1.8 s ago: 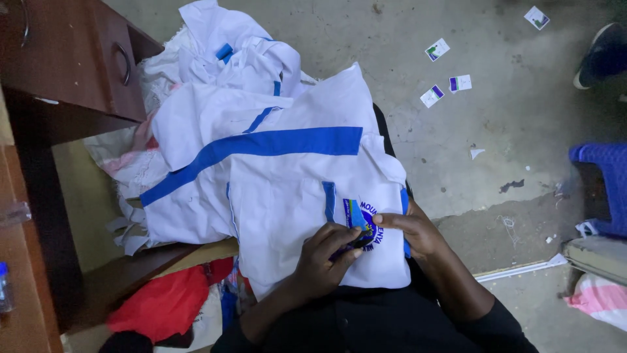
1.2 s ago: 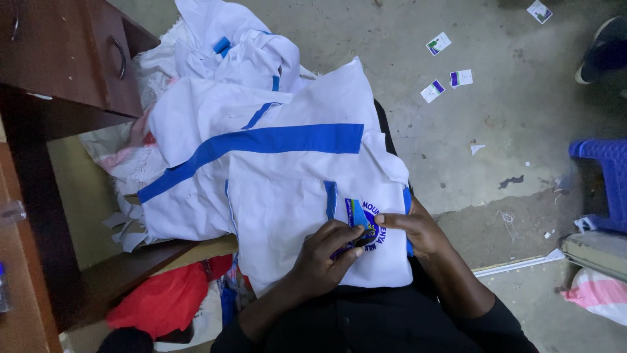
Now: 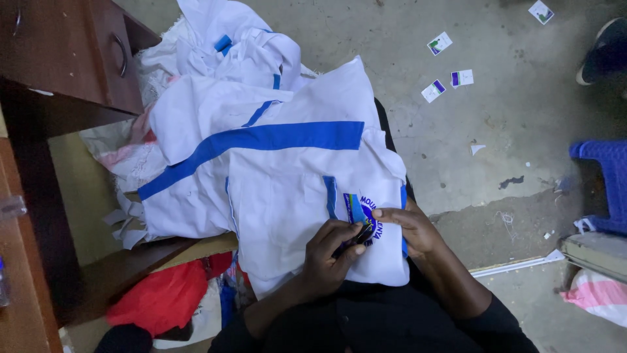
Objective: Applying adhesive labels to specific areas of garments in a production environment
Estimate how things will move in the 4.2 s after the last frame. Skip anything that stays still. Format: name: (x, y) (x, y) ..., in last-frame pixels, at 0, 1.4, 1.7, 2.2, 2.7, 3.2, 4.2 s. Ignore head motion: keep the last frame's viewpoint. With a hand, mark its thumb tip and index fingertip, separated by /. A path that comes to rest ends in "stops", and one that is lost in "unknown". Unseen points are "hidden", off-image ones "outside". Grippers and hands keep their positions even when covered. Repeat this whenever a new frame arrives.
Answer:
small black thread snips: (356, 239) (359, 237) (331, 239) (335, 238) (339, 237) (342, 237) (349, 250)
left hand: (363, 249)/(361, 230) (362, 242)/(363, 228) (350, 248)/(355, 229) (361, 255)/(376, 237) (340, 217)/(347, 197) (345, 249)/(350, 219) (353, 261)/(351, 240)
right hand: (380, 215)/(370, 195) (382, 222)/(373, 194) (389, 211)/(382, 202) (388, 211)/(379, 194) (380, 212)/(371, 201) (390, 232)/(375, 210) (391, 222)/(376, 203)

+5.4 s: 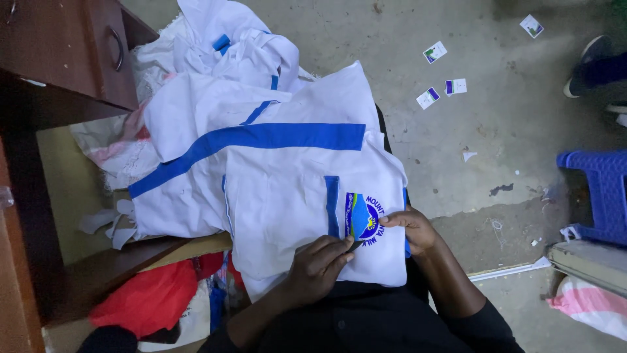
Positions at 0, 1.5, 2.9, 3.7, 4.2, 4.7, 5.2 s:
small black thread snips: (350, 249) (344, 252) (349, 251) (347, 247) (347, 238) (355, 235) (364, 250)
left hand: (350, 256)/(351, 241) (351, 257)/(349, 237) (351, 260)/(352, 240) (352, 254)/(349, 237) (346, 240)/(358, 228) (351, 241)/(363, 227) (362, 254)/(371, 238)
right hand: (387, 223)/(371, 213) (387, 221)/(370, 208) (392, 223)/(379, 205) (390, 226)/(375, 214) (382, 217)/(377, 202) (373, 219)/(369, 203) (372, 218)/(370, 202)

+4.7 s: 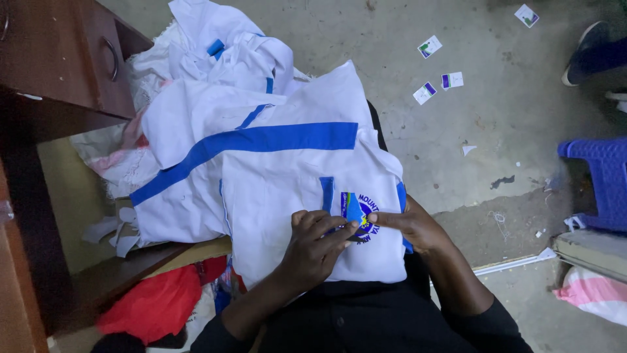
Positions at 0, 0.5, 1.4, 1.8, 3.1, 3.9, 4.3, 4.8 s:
small black thread snips: (351, 234) (360, 249) (353, 235) (353, 235) (355, 232) stops
left hand: (347, 241)/(358, 226) (358, 253)/(367, 237) (349, 237)/(355, 226) (350, 237)/(357, 226) (359, 242)/(356, 221) (351, 231)/(349, 217) stops
right hand: (368, 218)/(364, 201) (368, 216)/(365, 201) (363, 225)/(359, 203) (366, 220)/(362, 203) (378, 204)/(359, 203) (373, 207)/(354, 201) stops

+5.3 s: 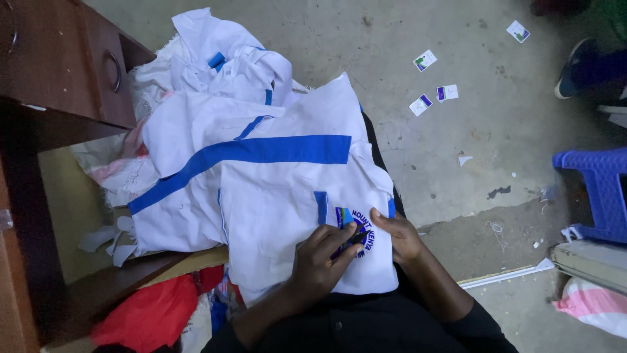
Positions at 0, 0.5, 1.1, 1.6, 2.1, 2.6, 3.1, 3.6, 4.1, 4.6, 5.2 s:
small black thread snips: (351, 242) (349, 242) (349, 240) (351, 243) (325, 227) (356, 177) (355, 213) (354, 249) (332, 255) (354, 287) (335, 222)
left hand: (359, 249)/(354, 224) (359, 250)/(355, 226) (358, 246)/(354, 226) (357, 249)/(356, 229) (341, 227)/(339, 200) (357, 181)/(365, 172) (307, 242)/(317, 228) (350, 248)/(350, 241) (331, 238)/(341, 228) (350, 266)/(347, 268) (335, 234)/(345, 207)
right hand: (376, 212)/(357, 206) (376, 213)/(357, 207) (376, 214)/(356, 210) (375, 212)/(358, 205) (367, 258)/(353, 232) (372, 245)/(375, 234) (371, 223)/(373, 230) (374, 220)/(375, 219) (418, 228)/(401, 254) (365, 221)/(370, 216) (365, 217)/(367, 202)

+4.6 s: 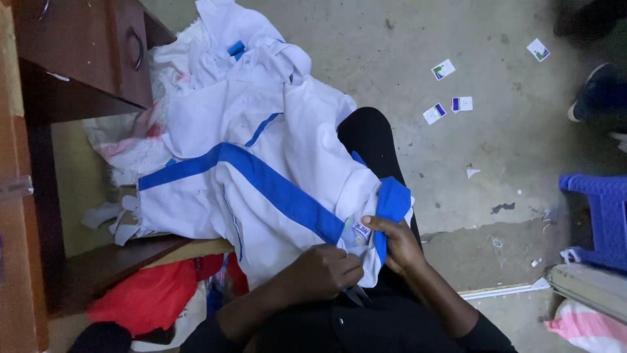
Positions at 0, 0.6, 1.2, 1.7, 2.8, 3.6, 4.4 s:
small black thread snips: (357, 295) (340, 228) (346, 232) (344, 232) (350, 228) stops
left hand: (353, 273)/(350, 275) (340, 240)/(351, 212) (344, 236)/(351, 223) (338, 235)/(345, 224) (345, 230)/(352, 226) (344, 234)/(352, 223) (344, 237)/(350, 228)
right hand: (369, 226)/(375, 221) (370, 223)/(372, 207) (367, 229)/(372, 211) (365, 232)/(368, 214) (369, 231)/(373, 213) (369, 229)/(369, 213) (369, 228)/(368, 215)

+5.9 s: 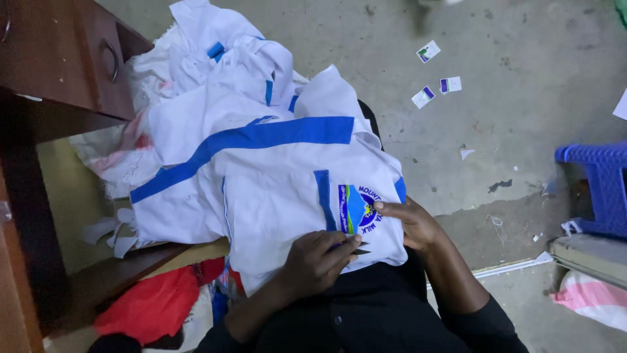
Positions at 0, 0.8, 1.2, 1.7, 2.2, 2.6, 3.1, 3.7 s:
small black thread snips: (357, 249) (340, 221) (340, 224) (341, 228) (348, 227) (347, 223) (348, 219) (343, 217)
left hand: (352, 254)/(356, 235) (343, 228)/(344, 209) (342, 229)/(343, 210) (343, 233)/(347, 213) (349, 230)/(352, 209) (345, 228)/(351, 216) (346, 225)/(349, 212) (343, 221)/(347, 202)
right hand: (377, 208)/(361, 194) (388, 228)/(373, 203) (392, 230)/(378, 199) (392, 231)/(378, 198) (392, 224)/(378, 199) (390, 225)/(374, 208) (394, 232)/(374, 210) (398, 231)/(381, 208)

